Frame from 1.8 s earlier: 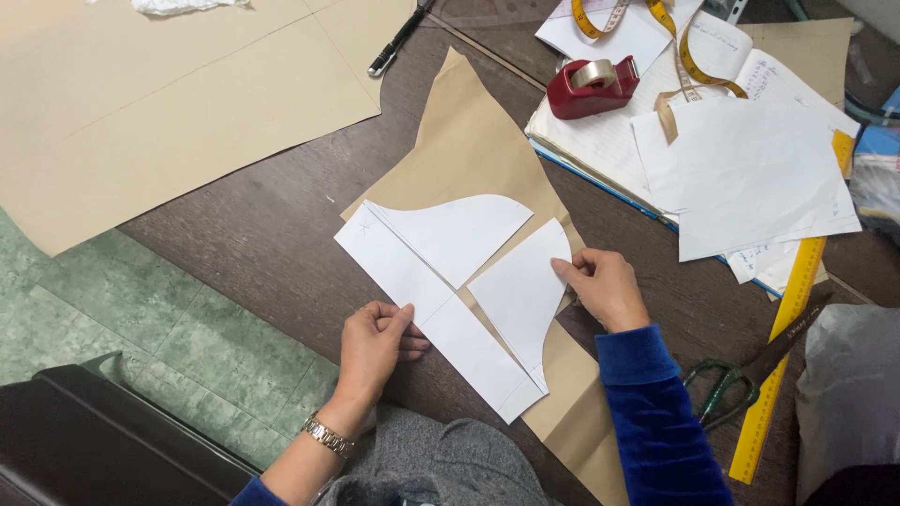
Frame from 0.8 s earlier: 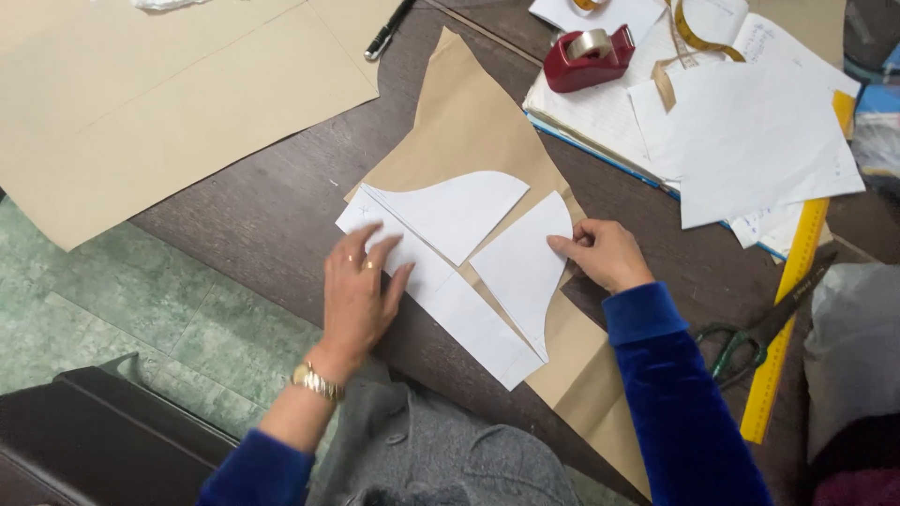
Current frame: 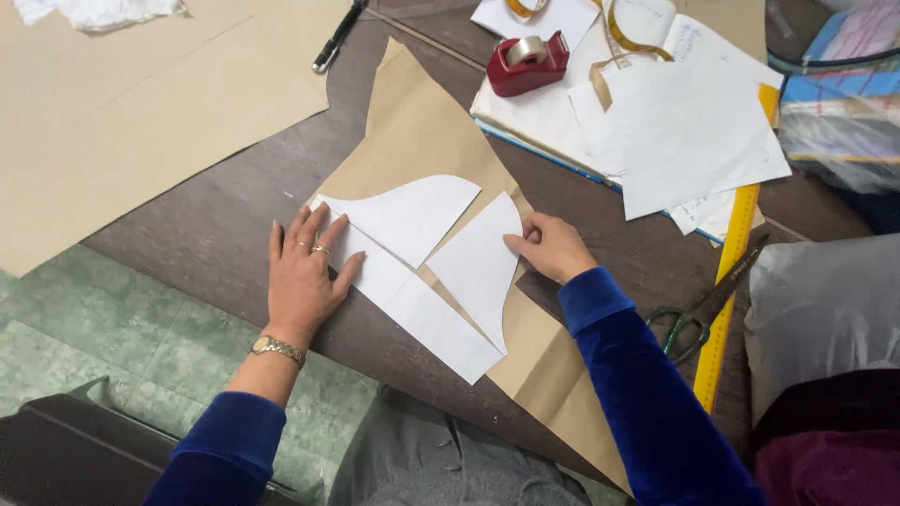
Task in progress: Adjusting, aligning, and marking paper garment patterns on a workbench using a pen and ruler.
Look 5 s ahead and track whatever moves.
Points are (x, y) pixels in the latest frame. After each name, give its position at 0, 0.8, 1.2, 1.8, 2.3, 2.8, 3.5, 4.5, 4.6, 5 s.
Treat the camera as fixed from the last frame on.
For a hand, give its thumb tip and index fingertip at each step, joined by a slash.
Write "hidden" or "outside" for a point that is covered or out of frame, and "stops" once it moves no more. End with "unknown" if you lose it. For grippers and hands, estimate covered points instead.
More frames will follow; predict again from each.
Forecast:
white slashed sleeve pattern: (419, 270) (418, 266) (418, 266) (418, 266) (418, 266) (400, 230) (404, 232) stops
irregular brown kraft paper piece: (468, 236) (468, 236) (453, 233) (448, 226) (426, 184) (442, 212) (441, 210) (433, 199) stops
left hand: (360, 253)/(344, 217) (293, 207)/(287, 182) (365, 137)/(345, 130) (353, 129)/(343, 133) (314, 151)/(322, 131) (350, 249)/(369, 236) (347, 246)/(365, 232) (347, 254)/(369, 242) stops
right hand: (507, 237)/(522, 239) (518, 319)/(519, 322) (550, 329)/(577, 325) (536, 321)/(549, 318) (534, 284)/(551, 280) (583, 371)/(603, 354) (627, 342)/(630, 342) (460, 296)/(488, 293) (459, 296)/(489, 296) (431, 270)/(442, 259)

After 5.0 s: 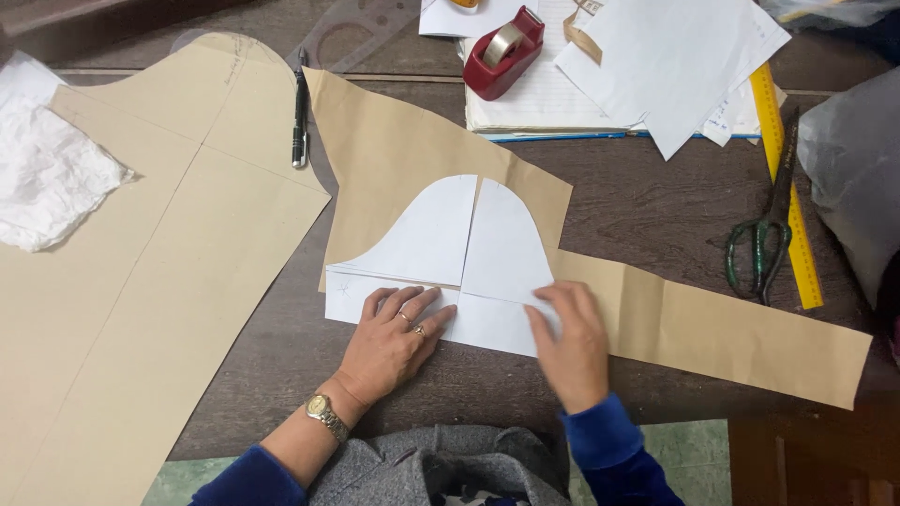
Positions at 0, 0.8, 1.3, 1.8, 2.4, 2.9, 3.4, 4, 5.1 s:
left hand: (437, 332)/(452, 311) (436, 331)/(450, 309) (345, 284)/(316, 268) (345, 290)/(316, 270) (351, 315)/(320, 278) (349, 318)/(319, 278) (351, 320)/(318, 279) (347, 325)/(315, 281) (426, 352)/(451, 322)
right hand: (531, 310)/(536, 294) (474, 323)/(468, 294) (473, 321)/(468, 296) (473, 321)/(469, 295) (477, 324)/(472, 298) (560, 309)/(573, 286) (564, 326)/(588, 305) (577, 324)/(586, 306) (494, 343)/(490, 323)

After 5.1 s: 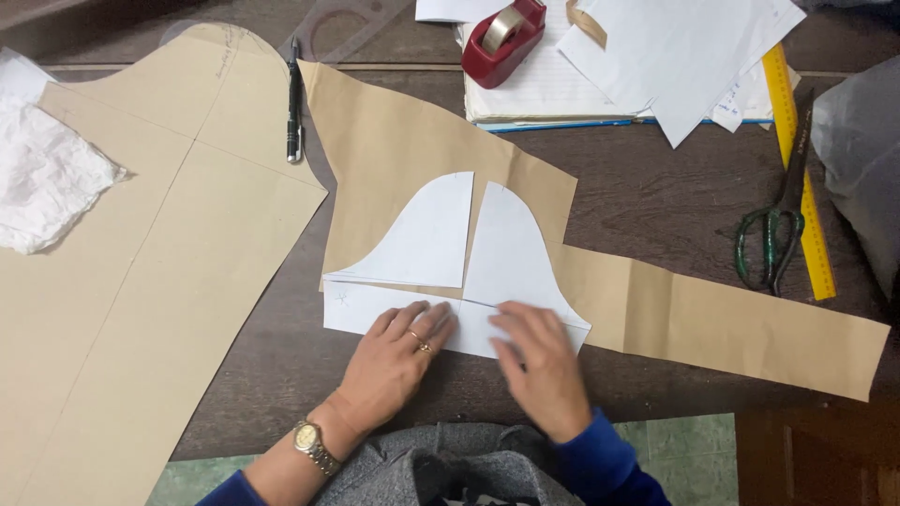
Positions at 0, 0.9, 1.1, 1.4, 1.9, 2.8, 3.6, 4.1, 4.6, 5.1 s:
black pen: (294, 103) (294, 103) (294, 103) (294, 103) (294, 103) (294, 103) (294, 103) (296, 142) (728, 24) (832, 168)
yellow plastic ruler: (792, 152) (792, 152) (792, 152) (792, 152) (792, 152) (792, 152) (792, 152) (792, 152) (792, 152) (811, 107)
left hand: (427, 349)/(452, 318) (437, 348)/(458, 318) (438, 348)/(457, 317) (441, 342)/(455, 316) (443, 344)/(454, 317) (471, 356)/(466, 329) (476, 347)/(466, 328) (485, 335)/(470, 324) (468, 338)/(457, 316) (474, 334)/(458, 318)
right hand: (496, 340)/(492, 319) (480, 345)/(471, 332) (494, 319)/(487, 310) (487, 303)/(484, 300) (492, 300)/(486, 291) (538, 292)/(527, 284) (504, 127)/(498, 125) (296, 119)/(294, 124) (706, 55)/(698, 38) (772, 192)/(814, 193)

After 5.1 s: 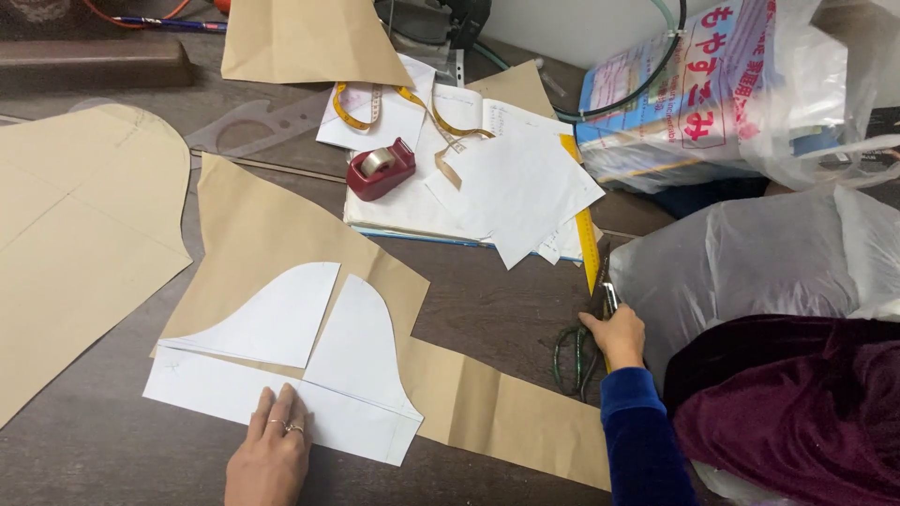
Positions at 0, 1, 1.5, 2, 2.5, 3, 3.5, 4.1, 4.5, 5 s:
black pen: (612, 299) (664, 209) (277, 220) (295, 173) (357, 383) (351, 389) (385, 334) (386, 294) stops
yellow plastic ruler: (589, 253) (646, 159) (164, 241) (224, 258) stops
left hand: (306, 414)/(294, 397) (306, 428)/(309, 409) (312, 418)/(299, 405) (317, 420)/(298, 408) (333, 420)/(301, 394) (327, 423)/(312, 388) (318, 429)/(321, 386) (317, 423)/(320, 382) stops
right hand: (579, 313)/(610, 318) (643, 225)/(664, 235) (287, 239)/(301, 227) (257, 161)/(269, 202) (347, 391)/(330, 374) (347, 402)/(324, 388) (375, 342)/(364, 312) (370, 298)/(377, 286) stops

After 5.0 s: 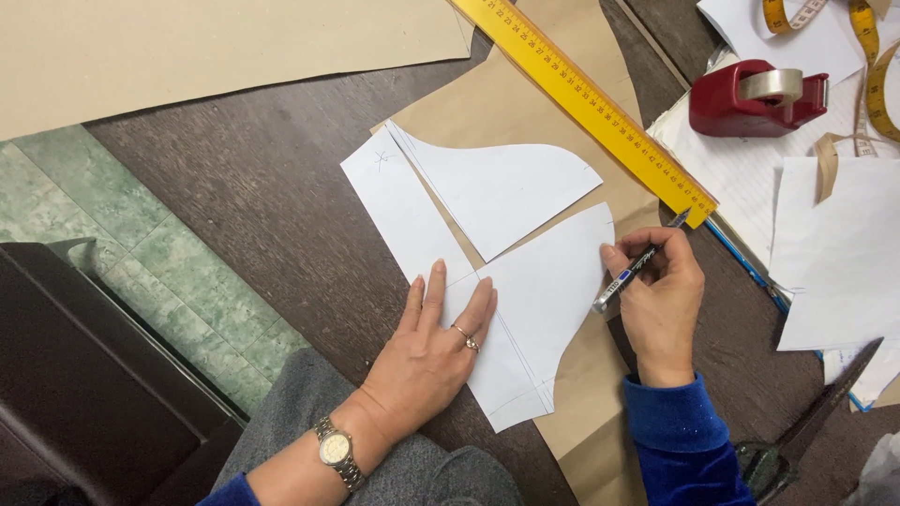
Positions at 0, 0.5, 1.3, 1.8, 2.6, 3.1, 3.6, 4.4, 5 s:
black pen: (638, 263) (551, 342) (555, 428) (682, 316) (556, 240) (557, 240) (556, 238) (525, 325) (543, 290)
left hand: (467, 337)/(493, 297) (470, 341)/(496, 297) (498, 353)/(495, 295) (502, 361)/(493, 297) (500, 361)/(493, 296) (502, 362)/(495, 296) (503, 361)/(494, 295) (493, 355)/(496, 297) (502, 358)/(496, 298)
right hand: (604, 248)/(628, 242) (521, 338)/(525, 312) (540, 419)/(526, 407) (633, 299)/(594, 268) (507, 262)/(502, 262) (508, 263)/(503, 261) (511, 259)/(505, 260) (509, 314)/(524, 272) (528, 275)/(555, 237)

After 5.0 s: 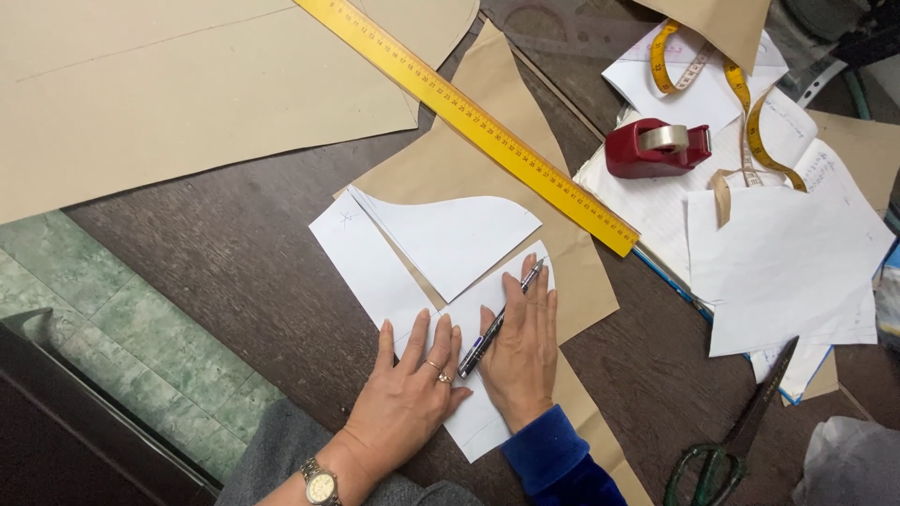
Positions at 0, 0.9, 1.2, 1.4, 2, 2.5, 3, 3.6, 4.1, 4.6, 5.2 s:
black pen: (499, 320) (519, 284) (519, 289) (512, 323) (554, 334) (644, 348) (623, 219) (581, 210) (583, 212) (583, 214) (599, 206)
left hand: (469, 387)/(459, 332) (477, 323)/(512, 282) (477, 319)/(511, 276) (479, 319)/(510, 280) (515, 332)/(547, 292) (485, 316)/(547, 272) (503, 333)/(537, 277) stops
right hand: (486, 309)/(504, 273) (485, 312)/(504, 276) (491, 314)/(510, 273) (502, 310)/(517, 274) (532, 310)/(555, 285) (617, 291)/(609, 269) (577, 226)/(569, 222) (545, 220)/(539, 220) (542, 223)/(537, 222) (543, 224)/(536, 224) (559, 217)/(552, 217)

